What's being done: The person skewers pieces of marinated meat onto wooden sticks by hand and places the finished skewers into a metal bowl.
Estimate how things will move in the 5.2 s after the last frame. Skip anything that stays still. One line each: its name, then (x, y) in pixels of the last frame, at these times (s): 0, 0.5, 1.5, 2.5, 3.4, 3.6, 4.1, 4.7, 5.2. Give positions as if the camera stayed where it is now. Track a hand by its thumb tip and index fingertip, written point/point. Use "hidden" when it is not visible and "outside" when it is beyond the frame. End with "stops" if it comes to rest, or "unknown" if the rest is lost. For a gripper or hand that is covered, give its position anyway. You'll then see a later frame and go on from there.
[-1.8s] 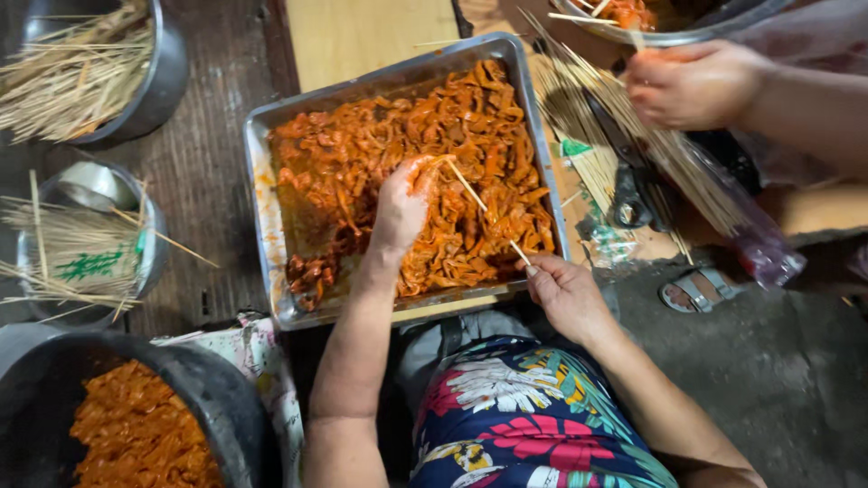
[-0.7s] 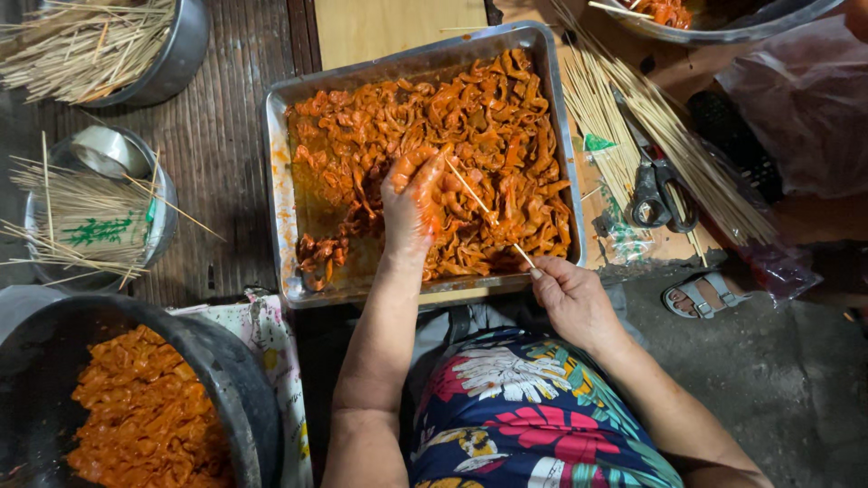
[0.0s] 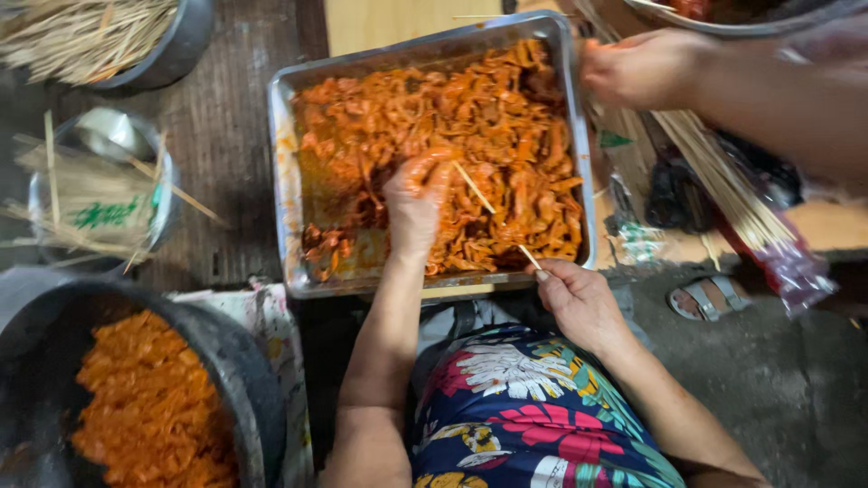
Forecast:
wooden skewer threaded with meat: (499, 220) (483, 218) (439, 238) (420, 231) (441, 248) (439, 248) (618, 200) (571, 215) (510, 223)
strip of marinated meat: (435, 163) (394, 183) (366, 187) (403, 241) hidden hidden hidden hidden hidden
strip of marinated meat: hidden hidden hidden hidden hidden hidden (537, 157) (505, 155) (464, 181)
left hand: (448, 166)/(446, 149) (404, 194)/(408, 179) (362, 174)/(358, 162) (380, 226)/(403, 213) (368, 204)/(371, 182) (390, 237)/(399, 205) (532, 161)/(529, 157) (506, 154)/(509, 142) (466, 183)/(477, 159)
right hand: (541, 275)/(528, 274) (531, 275)/(518, 275) (498, 287)/(484, 289) (469, 278)/(461, 285) (484, 286)/(471, 290) (486, 285)/(471, 288) (645, 272)/(628, 269) (605, 270)/(589, 271) (554, 275)/(541, 275)

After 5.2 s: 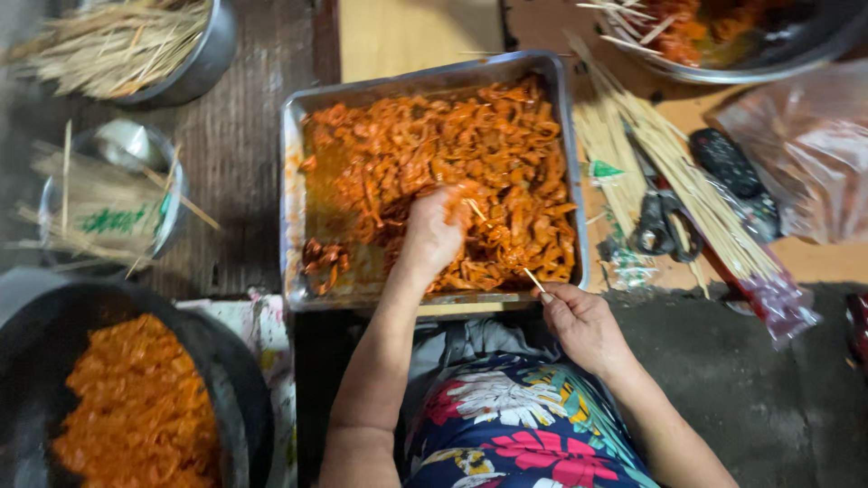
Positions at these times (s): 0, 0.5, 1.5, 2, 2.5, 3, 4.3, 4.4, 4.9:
wooden skewer threaded with meat: (505, 245) (496, 217) (438, 236) (430, 247) (435, 232) (427, 238) (437, 244) stops
strip of marinated meat: hidden (316, 149) (361, 192) (361, 209) (417, 241) hidden hidden hidden hidden
left hand: (463, 205)/(474, 183) (322, 160)/(325, 141) (354, 189)/(358, 172) (362, 206)/(367, 192) (383, 237)/(410, 245) (363, 196)/(372, 190) (370, 206)/(366, 183) (371, 210)/(368, 186) (359, 207)/(357, 186)
right hand: (546, 297)/(533, 297) (547, 276)/(542, 266) (494, 284)/(483, 275) (485, 289)/(472, 285) (475, 273)/(461, 274) (471, 279)/(457, 281) (477, 282)/(462, 279) (478, 283)/(465, 280) (478, 288)/(465, 287)

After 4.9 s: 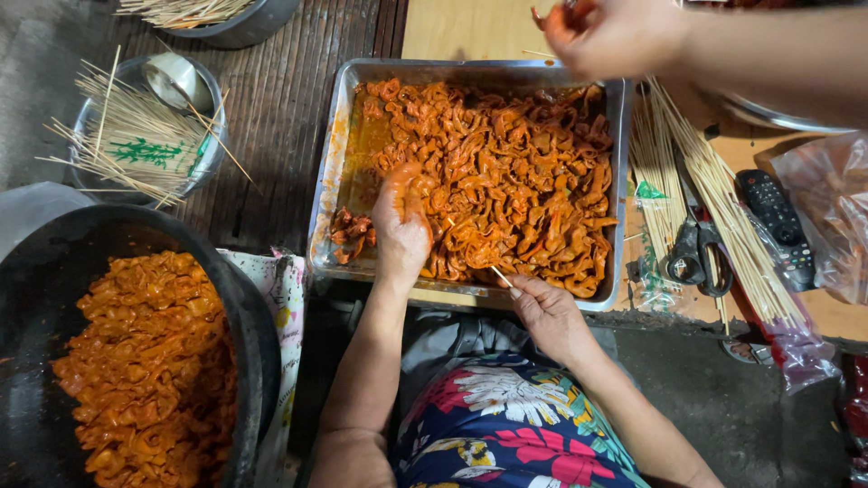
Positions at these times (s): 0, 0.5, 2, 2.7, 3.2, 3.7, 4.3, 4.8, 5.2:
wooden skewer threaded with meat: (477, 248) (481, 247) (510, 217) (560, 205) (843, 200) outside outside outside outside
strip of marinated meat: (414, 187) (424, 204) (477, 205) (510, 201) hidden hidden hidden hidden hidden
left hand: (414, 190)/(417, 169) (416, 208)/(428, 185) (482, 182)/(464, 162) (538, 221)/(526, 197) (482, 220)/(476, 203) (480, 228)/(479, 209) (474, 229)/(471, 212) (477, 231)/(473, 213) (464, 229)/(459, 213)
right hand: (513, 294)/(499, 290) (513, 292)/(499, 287) (510, 286)/(502, 295) (549, 290)/(537, 295) (726, 319)/(702, 313) outside outside outside (793, 105)/(774, 109)

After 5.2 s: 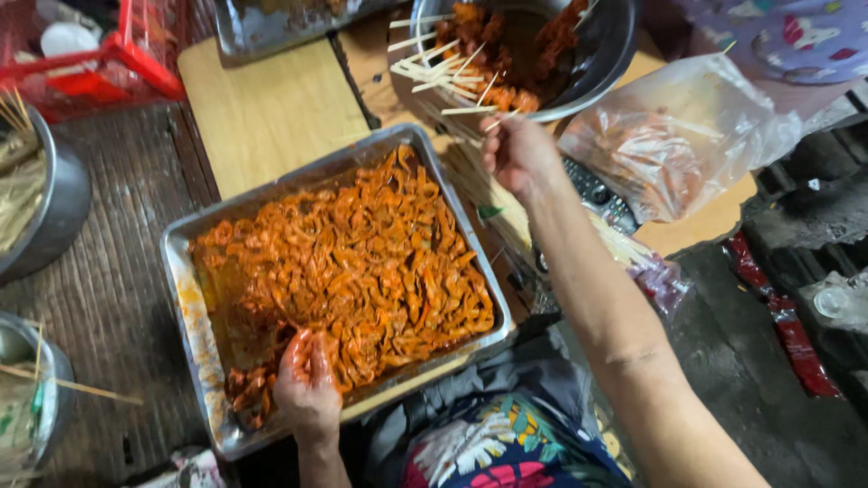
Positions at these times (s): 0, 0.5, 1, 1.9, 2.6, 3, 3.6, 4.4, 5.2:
pair of wooden skewers: hidden hidden hidden hidden hidden hidden (523, 188) (420, 172) (479, 355)
bare wooden skewer: hidden hidden hidden (566, 147) (633, 72) (666, 36) hidden hidden hidden
left hand: (319, 347)/(307, 335) (319, 344)/(307, 330) (324, 332)/(312, 321) (327, 329)/(314, 322) (320, 334)/(307, 324) (323, 334)/(309, 326) (332, 325)/(320, 315) (325, 327)/(314, 315) (329, 221)/(329, 207)
right hand: (503, 114)/(490, 125) (528, 206)/(518, 206) (538, 199)/(538, 199) (551, 138)/(555, 124) (633, 49)/(627, 56) (685, 32)/(675, 26) (519, 189)/(522, 180) (422, 184)/(416, 170) (483, 360)/(471, 360)

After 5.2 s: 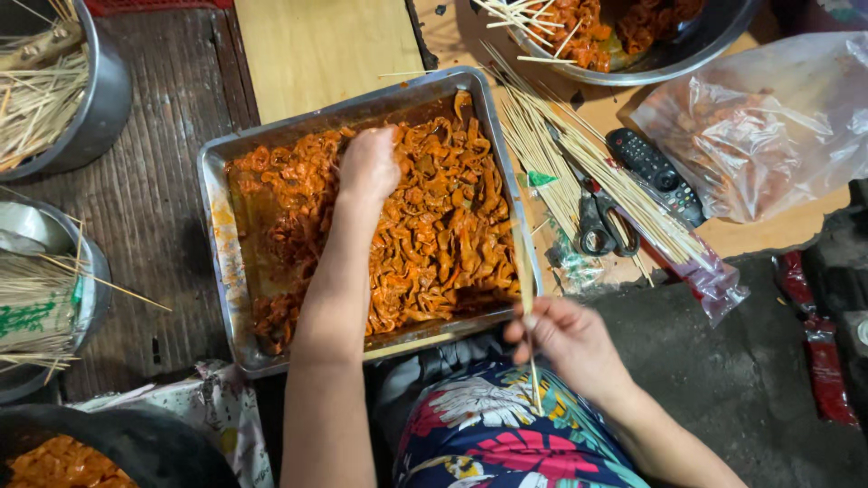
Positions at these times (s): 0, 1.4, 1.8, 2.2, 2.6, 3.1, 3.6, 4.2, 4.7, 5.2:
pair of wooden skewers: (528, 312) (416, 297) (414, 289) (414, 295) (420, 280) (421, 290) (408, 292) (426, 271) (420, 276) (415, 281)
small piece of marinated meat: hidden hidden hidden hidden hidden hidden hidden hidden (245, 296) (243, 326)
left hand: (387, 152)/(389, 138) (366, 296)/(367, 270) (283, 268)/(275, 260) (295, 249)/(289, 238) (257, 275)/(257, 267) (319, 272)/(316, 258) (287, 268)/(288, 261) (313, 278)/(313, 250) (251, 312)/(247, 289) (243, 328)/(242, 317)
right hand: (532, 317)/(517, 316) (443, 323)/(440, 325) (444, 321)/(440, 322) (444, 327)/(440, 327) (451, 317)/(445, 314) (453, 322)/(449, 320) (440, 323)/(436, 323) (453, 306)/(449, 307) (448, 311)/(444, 308) (447, 311)/(443, 311)

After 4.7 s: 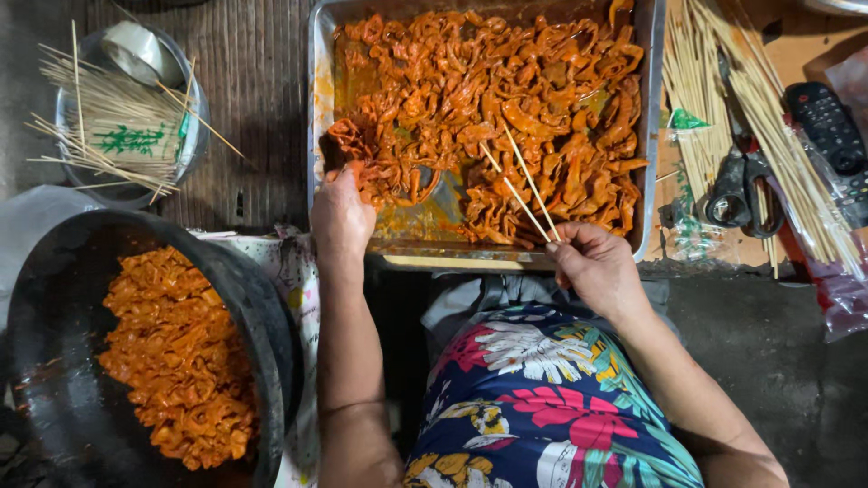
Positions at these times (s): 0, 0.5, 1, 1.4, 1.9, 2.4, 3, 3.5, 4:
pair of wooden skewers: (533, 203) (526, 207) (501, 211) (502, 214) (492, 216) (472, 231) (452, 217) (475, 199) (476, 206)
small piece of marinated meat: (355, 174) (342, 204) (353, 180) (374, 202) (369, 195) (394, 192) (400, 186) (444, 208) (420, 173)
left hand: (357, 190)/(358, 167) (342, 206)/(343, 195) (362, 177)/(358, 168) (375, 198)/(366, 192) (368, 194)/(369, 181) (389, 189)/(393, 172) (396, 184)/(395, 169) (412, 184)/(442, 179) (402, 159)/(402, 143)
right hand: (551, 247)/(547, 242) (550, 247)/(545, 246) (529, 252)/(524, 250) (529, 254)/(524, 251) (522, 256)/(515, 254) (505, 268)/(499, 271) (475, 248)/(474, 254) (496, 238)/(490, 236) (500, 246)/(494, 243)

